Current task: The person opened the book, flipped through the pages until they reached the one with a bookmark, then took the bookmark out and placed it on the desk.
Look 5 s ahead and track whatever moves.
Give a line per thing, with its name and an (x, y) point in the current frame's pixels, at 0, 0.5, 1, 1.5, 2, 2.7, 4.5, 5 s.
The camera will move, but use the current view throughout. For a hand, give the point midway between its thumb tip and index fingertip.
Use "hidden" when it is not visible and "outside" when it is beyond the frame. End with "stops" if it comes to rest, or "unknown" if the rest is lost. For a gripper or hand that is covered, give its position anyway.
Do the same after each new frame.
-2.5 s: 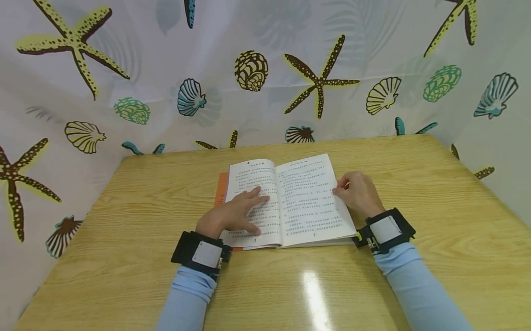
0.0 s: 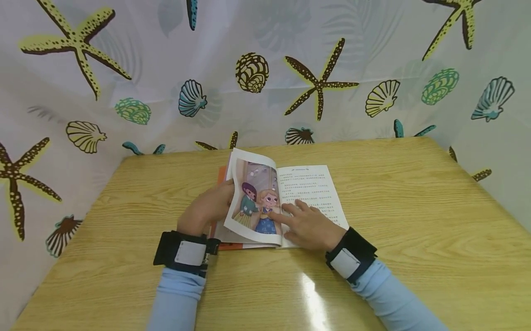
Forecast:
left hand: (244, 190) (245, 174) (268, 209) stops
right hand: (278, 221) (279, 220) (279, 221) (285, 216) (322, 202) (329, 193) (284, 215) (284, 215)

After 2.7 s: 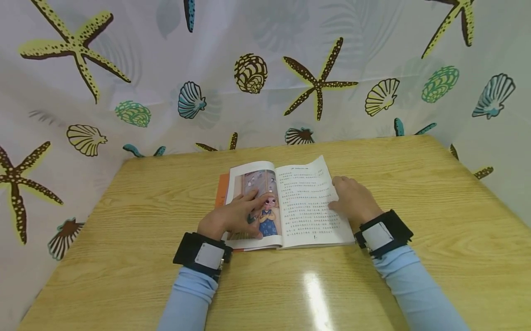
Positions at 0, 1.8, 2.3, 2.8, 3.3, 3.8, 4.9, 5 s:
right hand: (329, 193) (284, 216) (284, 215) (288, 214) (287, 214) (286, 215) (325, 199) (327, 199)

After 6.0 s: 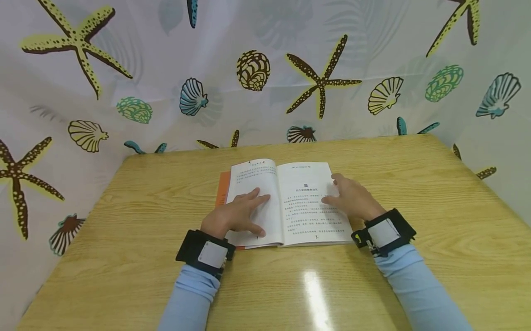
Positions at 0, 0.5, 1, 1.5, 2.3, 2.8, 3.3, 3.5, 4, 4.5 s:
right hand: (326, 188) (329, 184) (331, 202) (330, 186) (290, 197) (281, 221) stops

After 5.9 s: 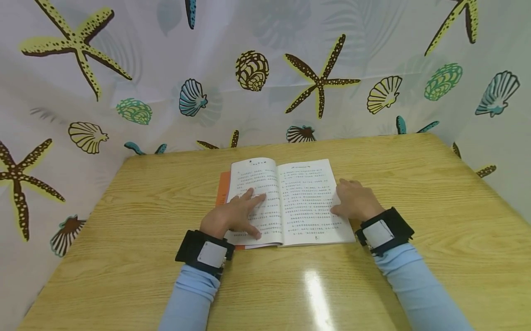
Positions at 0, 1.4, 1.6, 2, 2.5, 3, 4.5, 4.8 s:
right hand: (334, 199) (316, 177) (301, 182) (279, 212) (284, 215) (283, 215) (284, 215) (296, 210)

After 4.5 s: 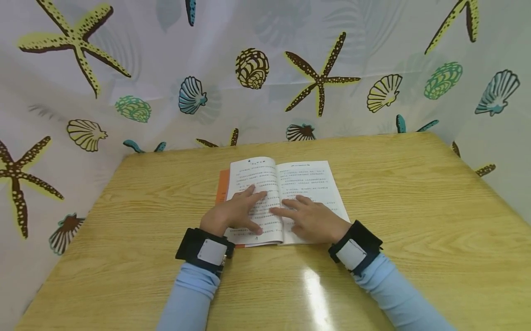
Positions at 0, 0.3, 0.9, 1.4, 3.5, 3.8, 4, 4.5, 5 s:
right hand: (284, 213) (296, 209) (323, 199) (330, 199) (281, 214) stops

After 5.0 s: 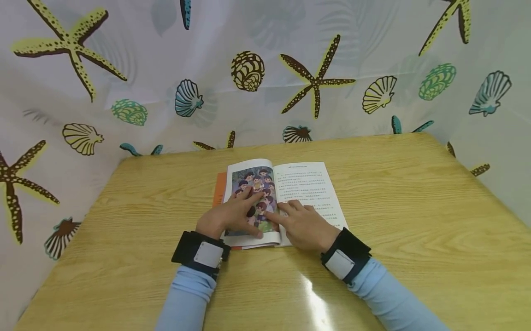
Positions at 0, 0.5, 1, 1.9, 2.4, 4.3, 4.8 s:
right hand: (278, 217) (286, 212) (316, 201) (329, 191) (330, 189) (282, 212) (284, 216)

